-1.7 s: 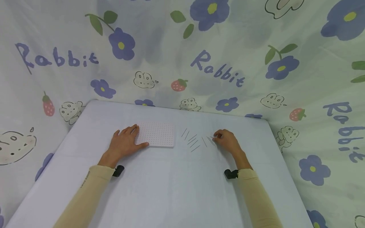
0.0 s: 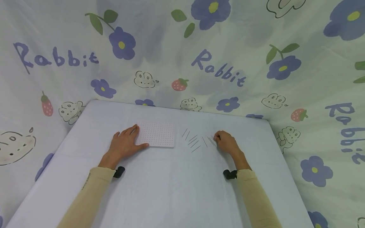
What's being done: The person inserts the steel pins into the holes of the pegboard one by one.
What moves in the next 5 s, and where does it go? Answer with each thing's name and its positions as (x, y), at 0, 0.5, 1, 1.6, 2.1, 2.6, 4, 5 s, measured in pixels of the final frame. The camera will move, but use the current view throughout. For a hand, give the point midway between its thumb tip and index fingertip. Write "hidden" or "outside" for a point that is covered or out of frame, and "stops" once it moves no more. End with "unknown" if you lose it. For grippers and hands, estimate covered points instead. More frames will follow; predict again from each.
thin steel pin: (215, 139) (211, 133) (201, 129) (188, 128) (178, 127) (172, 127) (159, 130) (158, 131)
right hand: (210, 140) (206, 133) (196, 127) (182, 124) (173, 123) (167, 122) (153, 126) (151, 128)

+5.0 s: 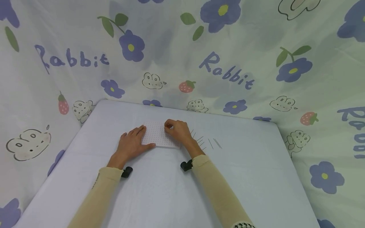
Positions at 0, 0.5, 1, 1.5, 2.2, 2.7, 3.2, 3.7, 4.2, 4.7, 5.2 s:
right hand: (158, 128) (158, 128) (158, 128) (158, 128) (161, 126) (172, 120) (195, 119) (208, 128) (213, 139) (213, 142) (213, 143)

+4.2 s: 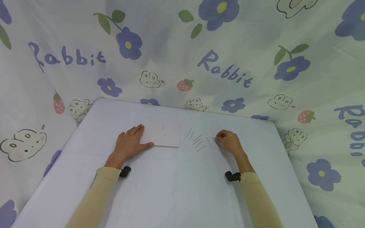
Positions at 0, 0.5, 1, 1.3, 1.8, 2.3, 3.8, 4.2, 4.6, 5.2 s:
thin steel pin: (217, 142) (217, 142) (217, 142) (216, 142) (216, 142) (216, 142) (203, 135) (196, 132) (185, 130) (175, 130)
right hand: (211, 138) (212, 141) (212, 142) (211, 142) (211, 143) (212, 143) (199, 132) (191, 128) (180, 126) (170, 125)

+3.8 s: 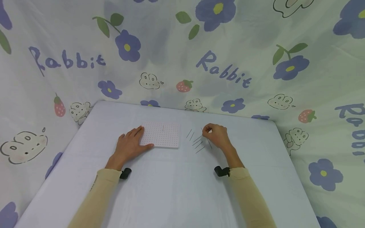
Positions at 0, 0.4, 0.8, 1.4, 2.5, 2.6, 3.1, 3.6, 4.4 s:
thin steel pin: (203, 136) (195, 133) (184, 131) (174, 131) (167, 132) (166, 132) (165, 131) (166, 129) (166, 128)
right hand: (198, 132) (191, 129) (180, 127) (169, 126) (160, 127) (160, 127) (159, 129) (161, 129) (183, 126)

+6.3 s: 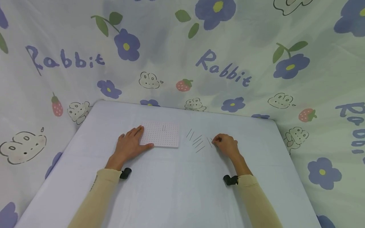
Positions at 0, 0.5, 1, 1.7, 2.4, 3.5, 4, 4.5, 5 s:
thin steel pin: (213, 142) (213, 142) (212, 142) (211, 141) (211, 139) (188, 130) (180, 130) (172, 131) (168, 131)
right hand: (208, 142) (208, 142) (208, 143) (209, 144) (207, 139) (184, 126) (174, 127) (166, 128) (163, 128)

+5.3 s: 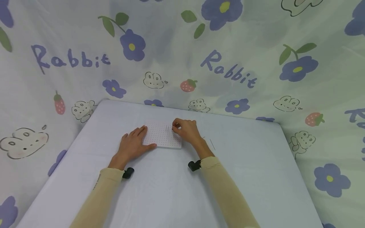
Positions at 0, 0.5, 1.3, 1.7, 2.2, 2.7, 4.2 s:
right hand: (166, 127) (165, 127) (164, 128) (166, 129) (172, 130) (190, 129) (205, 143)

